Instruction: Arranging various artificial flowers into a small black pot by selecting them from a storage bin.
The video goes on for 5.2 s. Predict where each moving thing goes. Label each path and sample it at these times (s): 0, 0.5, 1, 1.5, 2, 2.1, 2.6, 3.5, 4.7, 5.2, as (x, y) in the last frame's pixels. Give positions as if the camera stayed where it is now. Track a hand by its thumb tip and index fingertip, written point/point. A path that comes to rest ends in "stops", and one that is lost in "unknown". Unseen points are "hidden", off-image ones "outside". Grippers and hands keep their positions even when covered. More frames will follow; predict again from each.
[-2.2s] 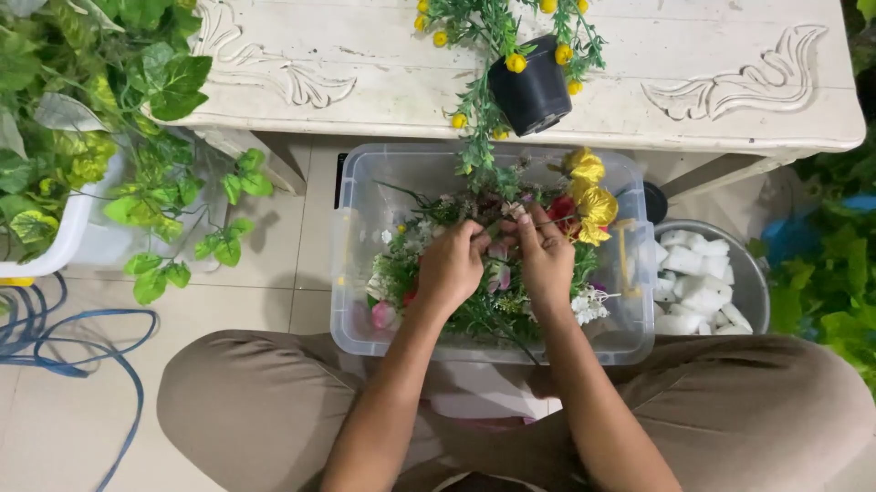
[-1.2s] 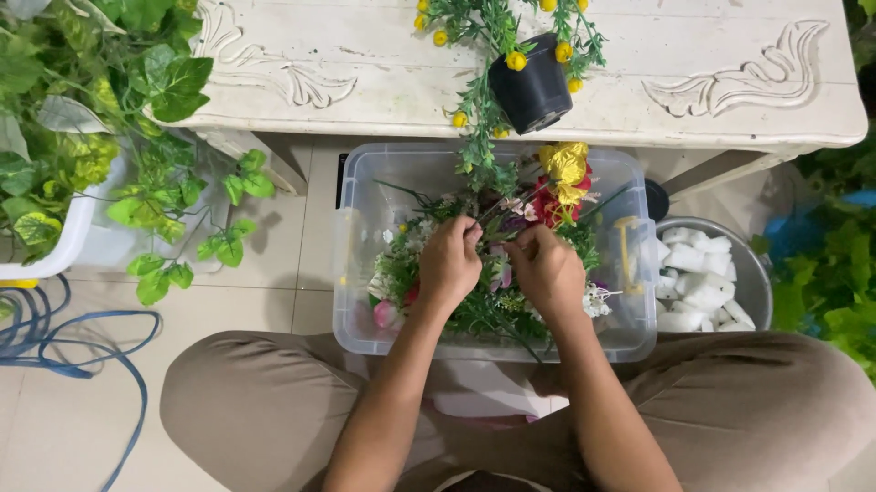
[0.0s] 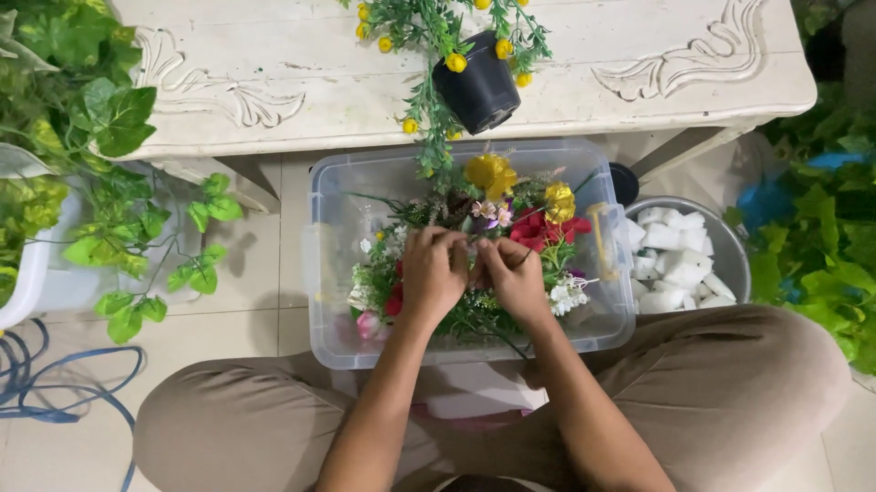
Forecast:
large gold flower stem: (490, 178) (458, 201) (456, 202) (459, 204) (425, 189) (426, 187) (438, 185) (450, 173) (423, 170) (406, 167)
left hand: (462, 241)/(466, 240) (475, 233)/(477, 233) (473, 232)/(481, 226) (469, 231)/(478, 229) (434, 223)/(451, 215) (431, 222)/(449, 214) (438, 219)/(451, 211) (456, 211)/(445, 216) (445, 205)/(425, 221) (415, 200)/(403, 206)
right hand: (481, 241)/(479, 269) (497, 233)/(482, 288) (489, 230)/(482, 293) (509, 225)/(485, 290) (478, 266)/(475, 292) (480, 269)/(481, 296) (474, 271)/(477, 296) (478, 258)/(472, 281) (456, 258)/(452, 292) (460, 259)/(461, 305)

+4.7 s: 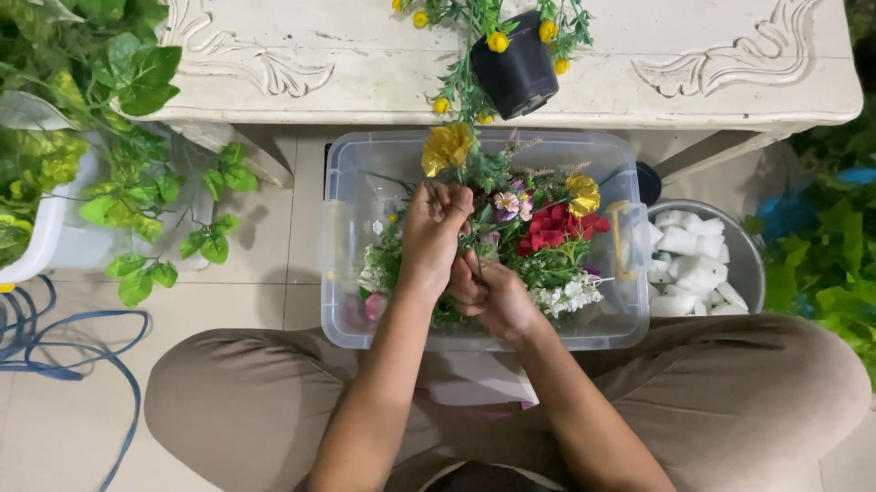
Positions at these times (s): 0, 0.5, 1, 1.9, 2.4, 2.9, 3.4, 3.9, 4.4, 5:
large gold flower stem: (446, 152) (429, 147) (403, 158) (426, 138) (463, 131) (454, 141) (448, 132) (423, 135) (433, 137) (431, 137)
left hand: (467, 189)/(444, 205) (436, 183)/(423, 188) (413, 183)/(427, 185) (473, 207)/(472, 178) (481, 205)/(470, 209) (473, 212)/(464, 215) (473, 205)/(469, 206) (461, 191)/(468, 199) (468, 199)/(469, 202) (472, 195)/(474, 198)
right hand: (473, 245)/(467, 279) (478, 246)/(476, 293) (467, 254)/(474, 293) (492, 237)/(500, 273) (481, 239)/(487, 280) (475, 246)/(493, 283) (491, 237)/(483, 276) (497, 235)/(504, 271) (467, 252)/(494, 282) (491, 241)/(499, 280)

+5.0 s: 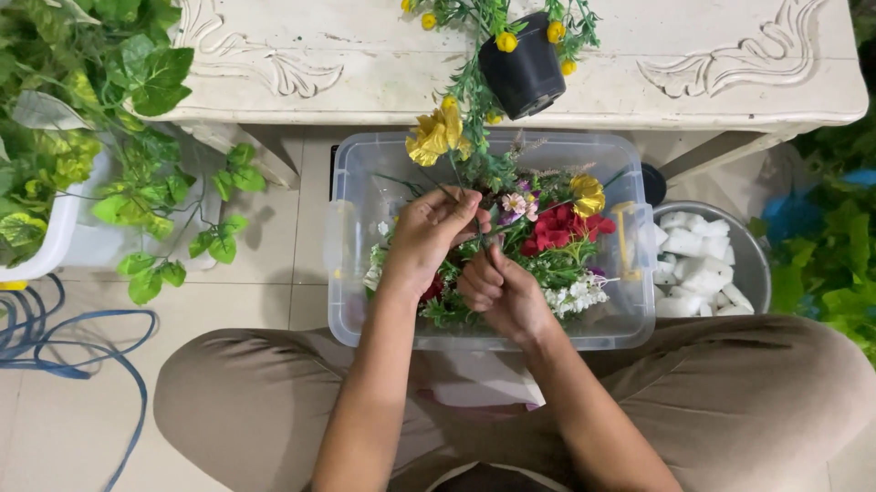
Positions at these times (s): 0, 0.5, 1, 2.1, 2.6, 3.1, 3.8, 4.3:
large gold flower stem: (437, 138) (423, 147) (431, 147) (440, 143) (420, 147) (421, 156) (412, 155) (430, 159)
left hand: (478, 196)/(480, 198) (466, 194)/(462, 187) (465, 195)/(444, 205) (458, 192)/(447, 195) (450, 180)/(442, 192) (452, 190)/(448, 196) (440, 177)/(445, 185) (446, 177)/(449, 203)
right hand: (497, 241)/(504, 280) (503, 240)/(517, 280) (495, 247)/(512, 278) (491, 247)/(487, 286) (495, 246)/(502, 282) (463, 262)/(491, 285) (492, 250)/(492, 286) (495, 264)/(505, 288)

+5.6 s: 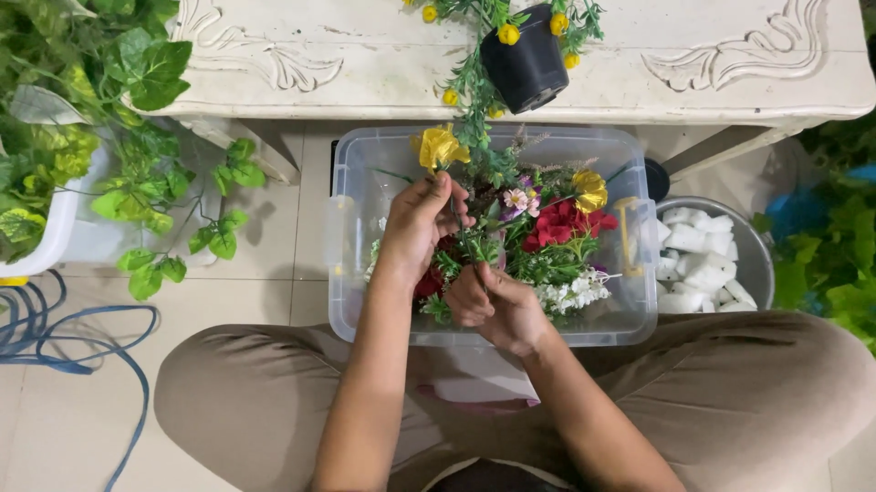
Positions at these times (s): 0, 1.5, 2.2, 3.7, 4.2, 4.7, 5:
large gold flower stem: (441, 152) (430, 155) (455, 154) (566, 115) (643, 20) outside (621, 2)
black pot with yellow-budded greenery: (524, 59) (524, 59) (524, 59) (524, 59) (524, 59) (513, 67) (510, 90)
left hand: (443, 171)/(463, 194) (438, 173)/(461, 187) (477, 191)/(486, 179) (488, 164)/(500, 159) (509, 116)/(495, 126) (499, 94)/(476, 111) (523, 114)/(482, 124)
right hand: (483, 259)/(488, 301) (456, 262)/(481, 292) (482, 244)/(466, 250) (535, 202)/(520, 198) (573, 120)/(567, 137) (579, 75)/(572, 89) (577, 107)/(571, 116)

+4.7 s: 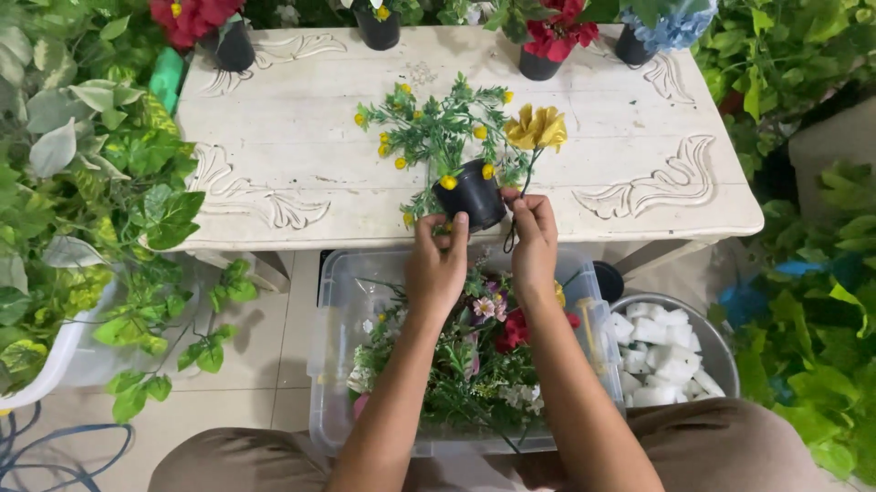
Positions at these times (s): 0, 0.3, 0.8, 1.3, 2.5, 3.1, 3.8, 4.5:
large gold flower stem: (535, 133) (538, 154) (558, 224) (590, 237) (560, 257) (540, 272) (544, 278) (533, 276)
black pot with yellow-budded greenery: (468, 195) (466, 211) (477, 280) (471, 326) (481, 341) (478, 344) (474, 336) (475, 335)
left hand: (459, 213)/(445, 223) (477, 228)/(449, 233) (514, 313)/(454, 263) (505, 374)/(474, 319) (518, 384)/(482, 346) (503, 386)/(487, 335) (498, 377)/(473, 332) (493, 385)/(482, 319)
right hand: (517, 199)/(513, 208) (519, 221)/(515, 227) (538, 288)/(533, 296) (550, 305)/(546, 312) (514, 316)/(516, 319) (503, 334)/(504, 330) (513, 320)/(520, 312) (512, 312)/(521, 326)

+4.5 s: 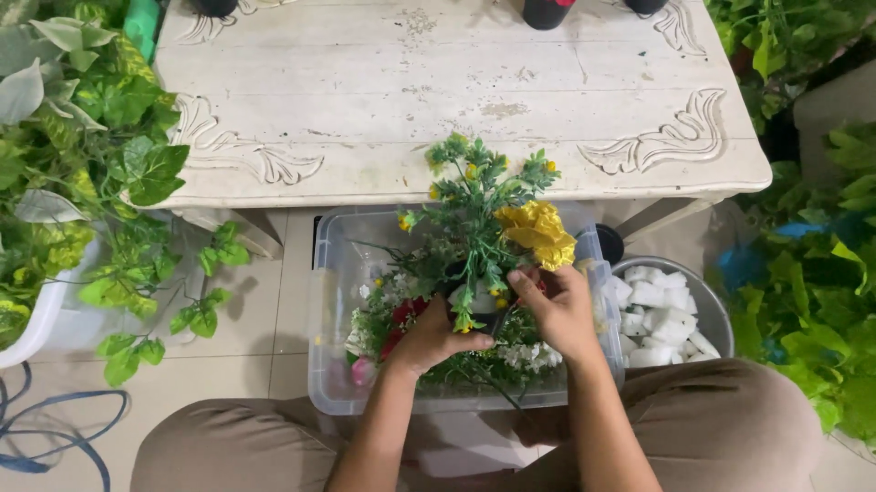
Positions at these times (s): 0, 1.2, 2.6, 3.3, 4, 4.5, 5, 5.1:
large gold flower stem: (537, 235) (539, 277) (549, 267) (538, 239) (547, 255) (544, 278) (549, 260) (551, 263)
black pot with yellow-budded greenery: (476, 297) (483, 306) (490, 299) (482, 293) (491, 303) (493, 307) (487, 293) (486, 293)
left hand: (494, 346)/(483, 282) (491, 358)/(492, 300) (517, 346)/(507, 295) (517, 326)/(499, 293) (519, 349)/(505, 289) (516, 359)/(509, 291) (531, 335)/(498, 282) (524, 334)/(495, 288)
right hand: (514, 273)/(524, 287) (524, 279)/(523, 277) (535, 269)/(532, 258) (519, 266)/(524, 256) (529, 274)/(525, 265) (523, 276)/(535, 289) (518, 269)/(522, 268) (517, 269)/(521, 260)

